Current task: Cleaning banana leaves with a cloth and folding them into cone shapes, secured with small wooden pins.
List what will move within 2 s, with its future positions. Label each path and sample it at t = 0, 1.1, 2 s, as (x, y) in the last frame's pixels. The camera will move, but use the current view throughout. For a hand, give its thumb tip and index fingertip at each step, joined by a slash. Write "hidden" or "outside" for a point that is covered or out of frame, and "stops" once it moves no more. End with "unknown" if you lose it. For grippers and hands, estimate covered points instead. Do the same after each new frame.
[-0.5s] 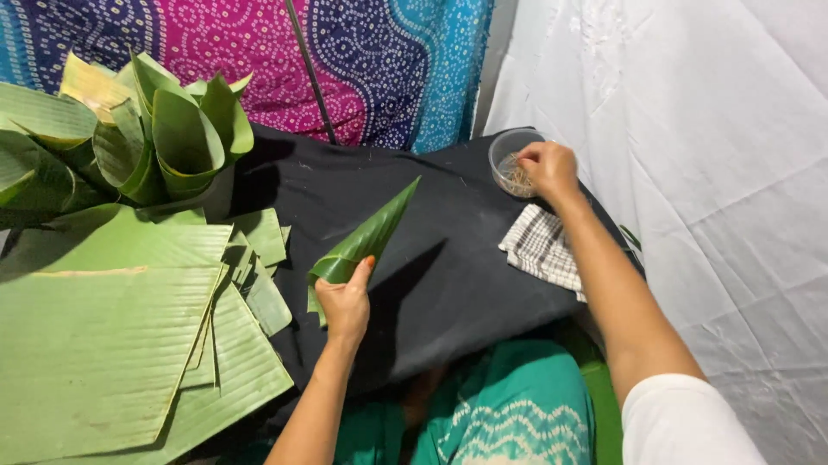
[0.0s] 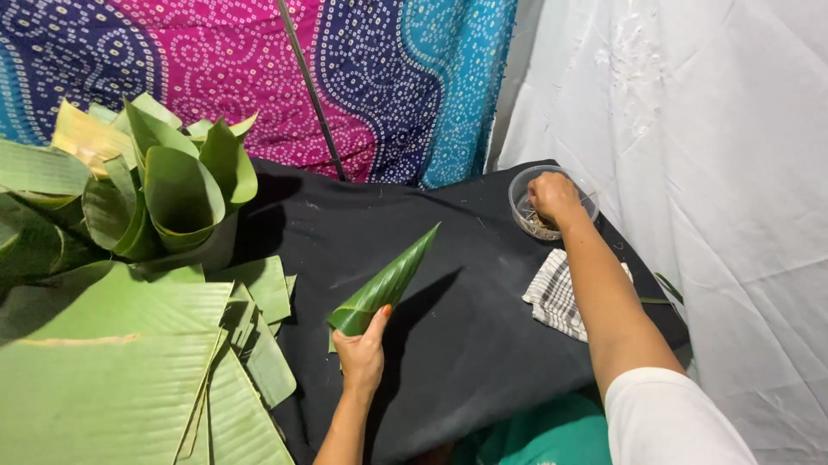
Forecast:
rolled banana leaf cone: (384, 287) (378, 303) (396, 330)
small wooden pin: hidden (391, 335) (410, 344)
left hand: (385, 311)/(383, 304) (390, 331)/(374, 321) (390, 353)/(385, 338)
right hand: (534, 199)/(533, 197) (404, 326)/(391, 337) (416, 344)/(414, 339)

